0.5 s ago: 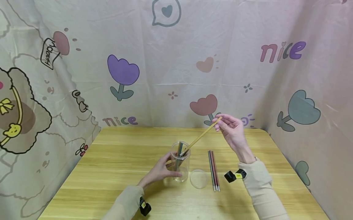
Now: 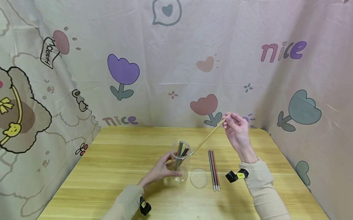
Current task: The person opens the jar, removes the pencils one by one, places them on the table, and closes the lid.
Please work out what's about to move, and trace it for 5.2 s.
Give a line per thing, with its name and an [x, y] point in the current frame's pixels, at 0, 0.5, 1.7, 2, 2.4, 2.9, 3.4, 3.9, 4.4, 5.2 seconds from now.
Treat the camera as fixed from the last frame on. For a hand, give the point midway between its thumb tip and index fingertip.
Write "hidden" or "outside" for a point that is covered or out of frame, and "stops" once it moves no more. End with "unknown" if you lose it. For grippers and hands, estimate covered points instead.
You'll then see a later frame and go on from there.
yellow pencil: [210, 134] [217, 136] [220, 153] [221, 156] [221, 160] [221, 165] [219, 167] [219, 168] stops
right hand: [225, 116] [226, 116] [216, 130] [215, 134] [214, 138] [213, 142] [213, 145] [213, 148] [213, 151] [211, 153]

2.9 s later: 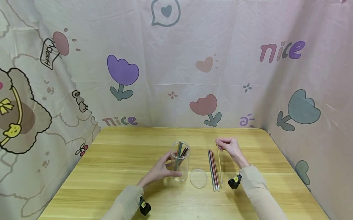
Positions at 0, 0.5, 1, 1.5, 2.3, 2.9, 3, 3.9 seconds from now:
right hand: [212, 142] [213, 145] [213, 148] [213, 151] [211, 153] stops

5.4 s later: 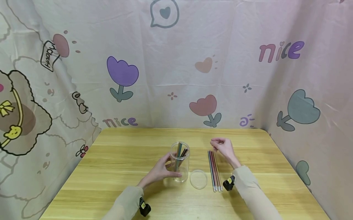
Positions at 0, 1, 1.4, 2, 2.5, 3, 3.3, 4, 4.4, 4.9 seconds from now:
right hand: [209, 142] [185, 140] [179, 142] [177, 143] [176, 144] [177, 145] [176, 147] [176, 150] [178, 148] [184, 142]

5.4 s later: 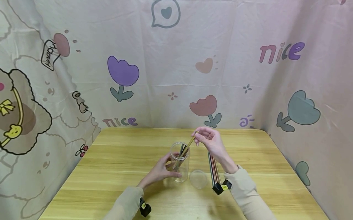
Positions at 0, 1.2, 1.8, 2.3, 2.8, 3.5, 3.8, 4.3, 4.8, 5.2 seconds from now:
yellow pencil: [185, 150] [205, 136] [215, 138] [219, 149] [220, 155] [222, 162] [222, 164] [222, 167] stops
right hand: [192, 135] [221, 120] [231, 118] [225, 125] [220, 132] [217, 140] [217, 143] [217, 146] [216, 149] [215, 150]

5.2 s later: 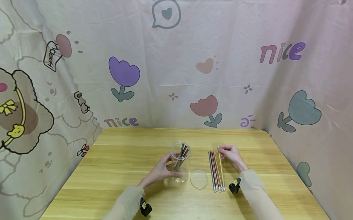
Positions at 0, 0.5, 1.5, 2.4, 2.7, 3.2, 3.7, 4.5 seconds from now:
right hand: [215, 150] [215, 151] [214, 154] [214, 155] [214, 155] [214, 155] [214, 155] [210, 143]

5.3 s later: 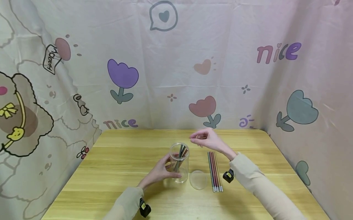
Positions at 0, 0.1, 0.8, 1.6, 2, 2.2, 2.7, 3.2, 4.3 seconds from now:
right hand: [187, 141] [185, 142] [179, 146] stops

